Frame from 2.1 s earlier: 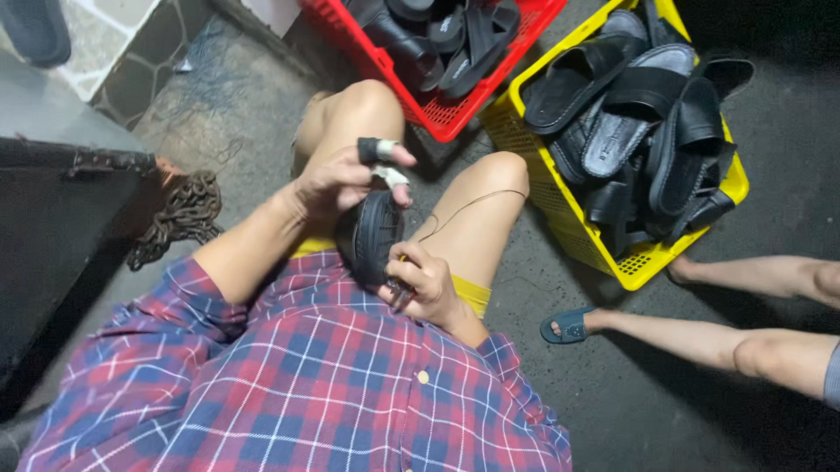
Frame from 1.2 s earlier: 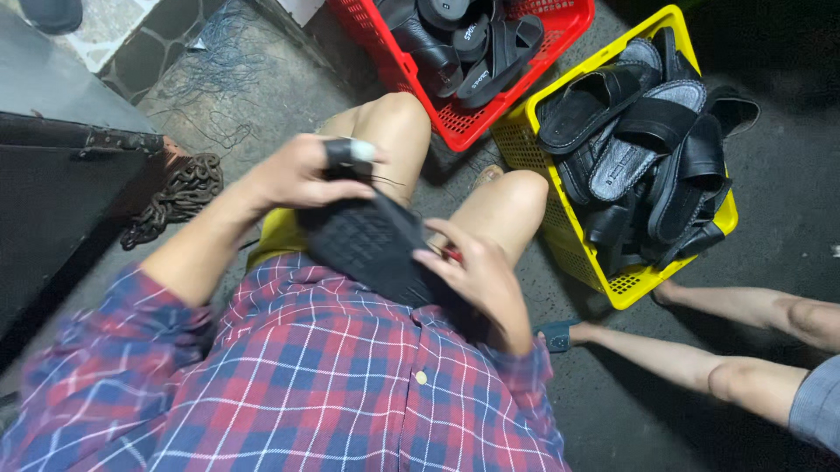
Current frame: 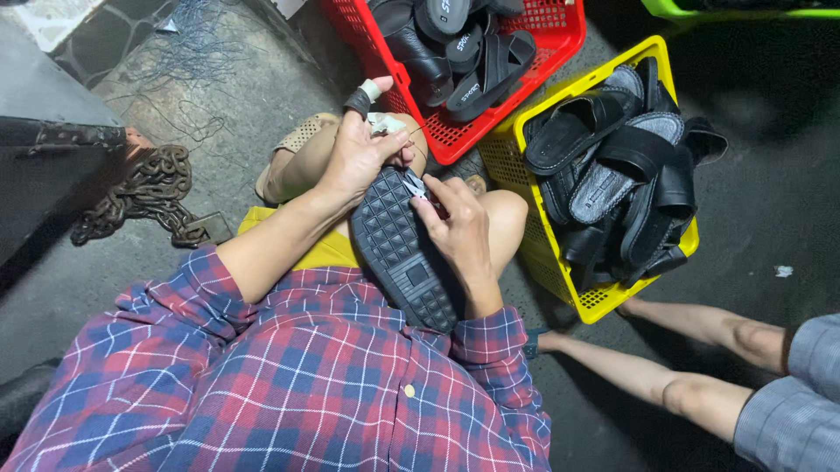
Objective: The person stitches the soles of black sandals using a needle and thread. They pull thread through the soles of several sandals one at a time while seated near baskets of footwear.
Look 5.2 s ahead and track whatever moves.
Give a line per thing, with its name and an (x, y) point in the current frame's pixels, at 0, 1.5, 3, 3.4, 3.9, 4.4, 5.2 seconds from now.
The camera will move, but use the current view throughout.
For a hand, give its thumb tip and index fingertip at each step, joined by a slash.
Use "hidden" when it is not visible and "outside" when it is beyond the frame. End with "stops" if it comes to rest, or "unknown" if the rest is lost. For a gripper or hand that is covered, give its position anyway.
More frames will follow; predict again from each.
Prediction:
black slide sandal: (407, 249) (406, 246) (418, 264) (411, 267) (413, 264) (413, 263) (409, 255)
red-handled thread snips: (420, 190) (439, 220) (443, 227) (414, 217) (409, 209) (409, 210) (453, 237)
left hand: (410, 131)/(392, 84) (371, 230)/(370, 186) (399, 211)/(399, 189) (378, 208)/(405, 182) (400, 196)/(394, 190) (400, 194)/(385, 194) (337, 165)/(321, 137)
right hand: (416, 199)/(424, 177) (406, 228)/(421, 187) (432, 228)/(434, 200) (410, 223)/(414, 201) (409, 217)/(410, 197) (411, 217)/(408, 203) (435, 246)/(440, 225)

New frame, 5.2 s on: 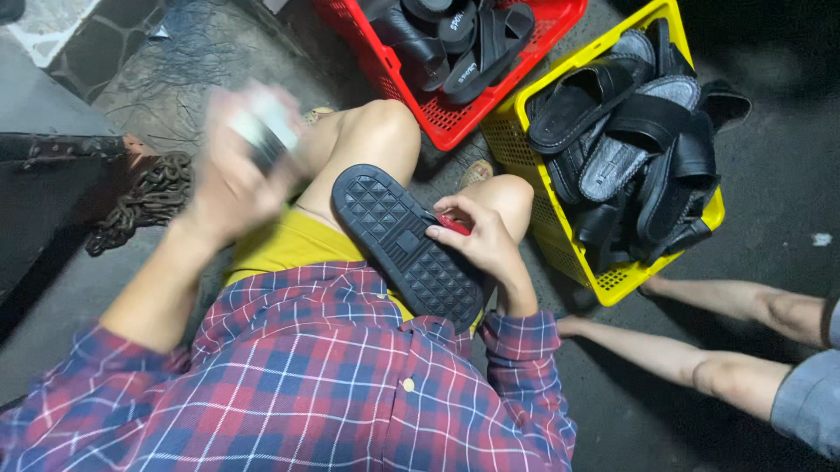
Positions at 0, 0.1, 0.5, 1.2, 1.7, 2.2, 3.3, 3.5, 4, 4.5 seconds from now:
black slide sandal: (407, 244) (412, 245) (469, 250) (526, 291) (481, 312) stops
black slide sandal: (638, 136) (638, 136) (638, 136) (638, 136) (638, 136) (638, 136) (432, 144) (407, 194) (406, 224) (427, 245)
red-handled thread snips: (449, 223) (455, 220) (564, 212) (631, 324) (533, 329) (600, 207) (445, 292) (523, 293) (605, 323) (770, 384)
left hand: (314, 153)/(296, 125) (348, 250)/(388, 237) (428, 263)/(467, 225) (566, 279)/(581, 241) (514, 230)/(523, 208) (508, 220)/(518, 198) (426, 218)/(431, 187) (383, 257)/(401, 224) (397, 299)/(406, 257) (401, 300)/(367, 275)
right hand: (431, 233)/(436, 211) (431, 233)/(438, 212) (548, 214)/(535, 201) (597, 320)/(610, 279) (529, 316)/(531, 315) (595, 190)/(602, 194) (410, 269)/(426, 252) (518, 261)/(520, 237) (527, 300)/(529, 279) (690, 351)/(684, 324)

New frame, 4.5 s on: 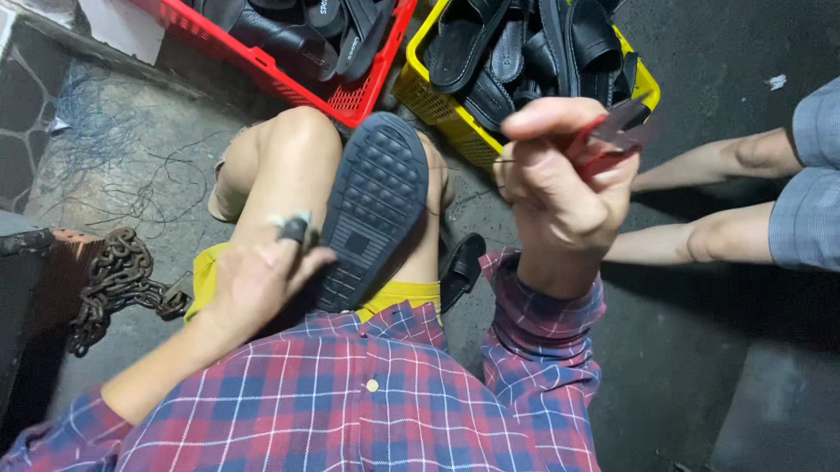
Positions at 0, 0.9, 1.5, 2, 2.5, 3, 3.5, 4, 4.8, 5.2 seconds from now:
red-handled thread snips: (606, 139) (437, 162) (422, 148) (430, 151) (427, 154) (450, 156) (452, 159) (441, 161) stops
left hand: (333, 259)/(291, 247) (392, 110)/(396, 108) (383, 109)/(389, 110) (375, 110)/(383, 110) (377, 113)/(386, 114) (307, 80)/(316, 80) (400, 154)/(401, 123) (410, 152)/(398, 150) (412, 151)/(398, 154) (415, 157)/(405, 151)
right hand: (527, 146)/(516, 124) (433, 167)/(434, 143) (418, 154)/(424, 143) (425, 155)/(428, 143) (423, 158)/(427, 151) (442, 158)/(445, 139) (438, 161)/(450, 140) (429, 162)/(441, 149) stops

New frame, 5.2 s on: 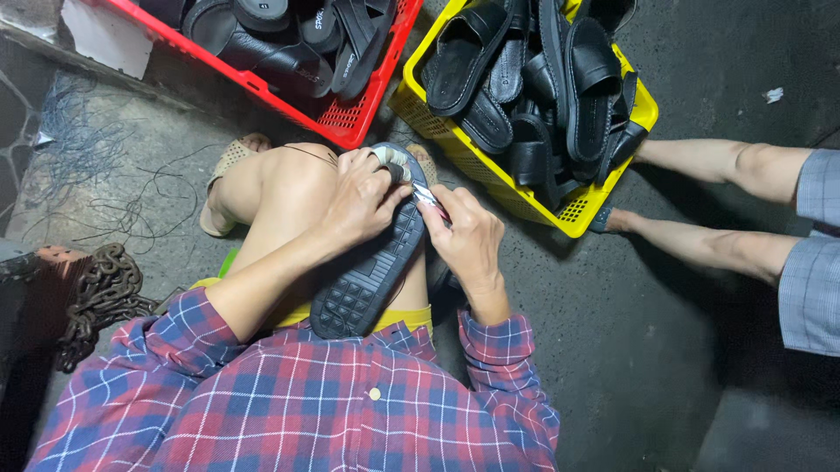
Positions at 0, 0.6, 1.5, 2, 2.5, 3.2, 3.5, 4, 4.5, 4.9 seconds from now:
black slide sandal: (370, 244) (371, 244) (385, 241) (369, 261) (350, 264) (349, 261) (350, 263) (350, 261) (347, 259) (416, 259)
red-handled thread snips: (432, 199) (439, 202) (500, 261) (476, 277) (424, 253) (331, 209) (324, 209) (338, 215) (366, 211) (460, 268)
left hand: (408, 192)/(398, 186) (408, 182)/(409, 176) (313, 225)/(317, 167) (285, 230)/(292, 192) (311, 206)/(302, 186) (309, 194)/(300, 182) (304, 196)/(302, 189) (304, 194)/(300, 187) (280, 188)/(285, 193) (271, 166)/(280, 171)
right hand: (419, 203)/(431, 190) (423, 206)/(436, 188) (470, 256)/(489, 256) (441, 263)/(458, 280) (473, 312)/(471, 315) (329, 217)/(333, 196) (321, 214)/(323, 199) (334, 221)/(338, 197) (352, 208)/(354, 185) (423, 277)/(458, 230)

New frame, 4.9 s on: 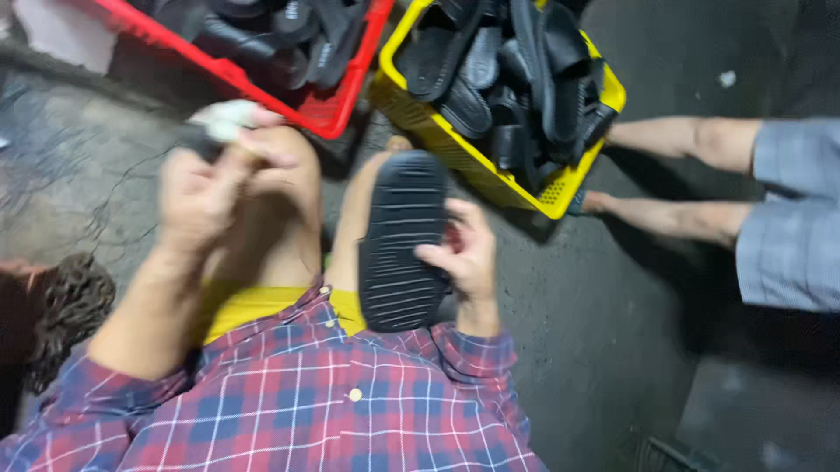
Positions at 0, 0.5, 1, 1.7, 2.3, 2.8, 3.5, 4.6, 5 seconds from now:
black slide sandal: (404, 240) (456, 246) (493, 251) stops
black slide sandal: (564, 79) (564, 79) (560, 56) (484, 103) (334, 275) (353, 262) (352, 258) (342, 252) (342, 253)
red-handled thread snips: (450, 240) (533, 226) (548, 209) (582, 172) (298, 410) (416, 281) (439, 195) (407, 194) (399, 194)
left hand: (254, 141)/(263, 148) (155, 115)/(146, 109) (227, 157)/(223, 150) (364, 192)/(370, 169) (328, 271)/(311, 202) (339, 260)/(308, 201) (316, 261)/(293, 241) (380, 151)/(384, 145) (385, 141)/(387, 139)
right hand: (415, 252)/(445, 203) (525, 218)/(518, 222) (563, 120)/(560, 132) (539, 159)/(561, 145) (291, 400)/(269, 379) (386, 277)/(406, 243) (410, 210)/(418, 210) (396, 195)/(404, 180) (392, 196)/(396, 189)

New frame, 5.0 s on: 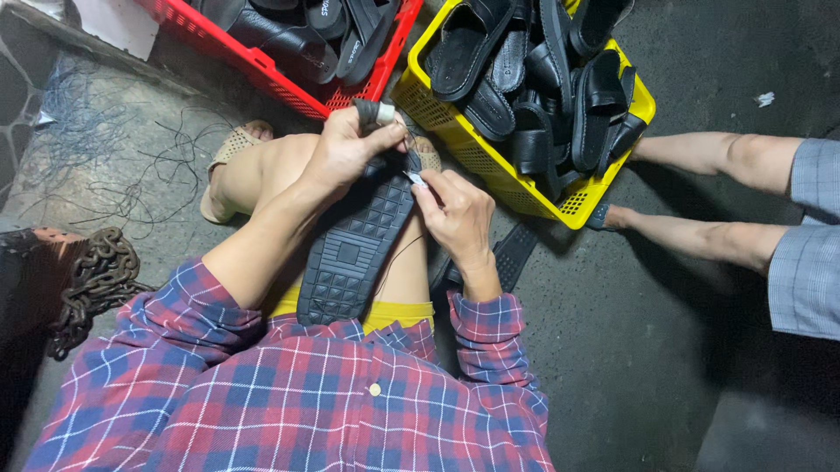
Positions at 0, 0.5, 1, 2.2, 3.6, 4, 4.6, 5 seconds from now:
black slide sandal: (357, 236) (358, 229) (362, 233) (357, 230) (514, 263) (469, 239) stops
black slide sandal: (534, 144) (534, 144) (534, 144) (534, 144) (534, 144) (534, 144) (565, 119) (357, 224)
red-handled thread snips: (420, 182) (425, 298) (389, 313) (317, 303) (549, 313) (548, 215) (572, 194) (366, 295)
left hand: (411, 127)/(413, 126) (146, 139)/(130, 121) (325, 315)/(316, 287) (303, 279)/(303, 271) (159, 155)/(162, 151) (275, 172)/(266, 162) (340, 199)/(344, 162) (288, 210)/(266, 157)
right hand: (413, 183)/(418, 176) (394, 309)/(398, 271) (368, 314)/(367, 309) (315, 313)/(319, 296) (514, 302)/(535, 309) (536, 208)/(531, 206) (569, 185)/(571, 163) (350, 295)/(339, 272)

